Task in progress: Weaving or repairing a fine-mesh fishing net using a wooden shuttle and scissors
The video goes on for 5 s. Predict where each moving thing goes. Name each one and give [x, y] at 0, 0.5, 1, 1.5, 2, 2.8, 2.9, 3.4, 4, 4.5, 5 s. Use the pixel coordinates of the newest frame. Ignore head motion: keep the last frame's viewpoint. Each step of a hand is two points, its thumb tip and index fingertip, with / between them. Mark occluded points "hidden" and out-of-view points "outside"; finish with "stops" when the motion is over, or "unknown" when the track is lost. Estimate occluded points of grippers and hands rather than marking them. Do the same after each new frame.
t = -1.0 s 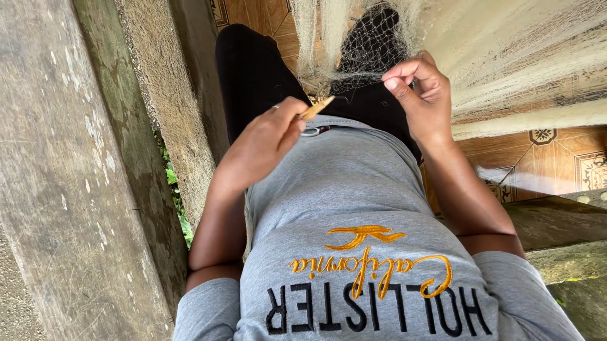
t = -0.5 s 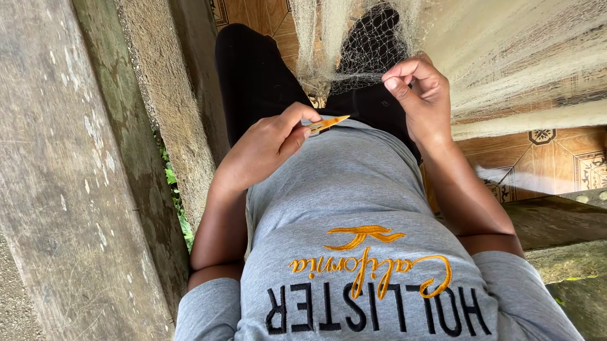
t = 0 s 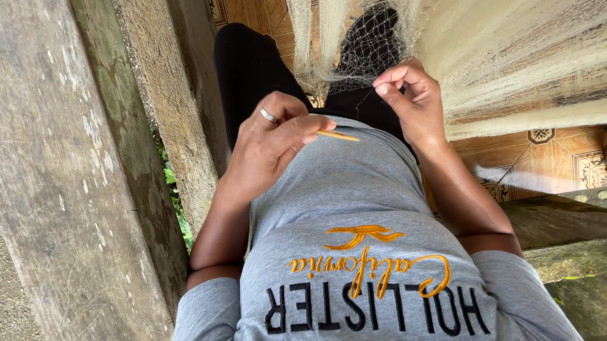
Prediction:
wooden netting shuttle: [324, 133] [311, 123] [335, 104] [339, 99] [344, 100] [351, 104] [345, 102] [346, 107] [345, 100] [347, 98] [362, 98]
white fine-mesh fishing net: [396, 45] [400, 48] [398, 47] [392, 50] [392, 49] [395, 48] [397, 47] [402, 44] [401, 44] [403, 43] [412, 38]
left hand: [313, 131]/[329, 118] [342, 143]/[343, 96] [355, 110]/[361, 109] [353, 105]/[347, 105] [356, 107]/[352, 103] [362, 109]/[361, 104] [362, 104]/[365, 100] [339, 113]/[341, 86] [324, 106]/[338, 99] [330, 103]/[346, 92] [350, 96]/[353, 95]
right hand: [379, 85]/[379, 83] [376, 91]/[377, 87] [371, 91]/[373, 89] [368, 98]/[368, 98] [368, 111]/[369, 103] [369, 109]/[372, 103] [373, 105]/[378, 100] [371, 99]/[376, 95] [363, 106]/[372, 101] [358, 109]/[364, 103] [360, 104]/[368, 99]

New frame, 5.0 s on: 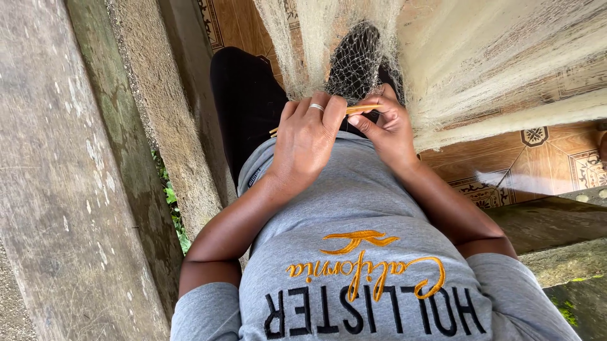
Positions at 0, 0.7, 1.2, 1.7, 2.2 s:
wooden netting shuttle: [347, 112] [365, 109] [367, 119] [364, 129] [395, 220]
white fine-mesh fishing net: [391, 55] [393, 45] [390, 45] [387, 48] [378, 54]
left hand: [336, 111]/[338, 109] [367, 109]/[365, 100] [362, 118]/[363, 115] [358, 123]/[369, 125] [387, 210]/[406, 207]
right hand: [348, 117]/[355, 113] [344, 121]/[351, 109] [339, 118]/[348, 113] [336, 124]/[342, 118] [338, 115]/[343, 112]

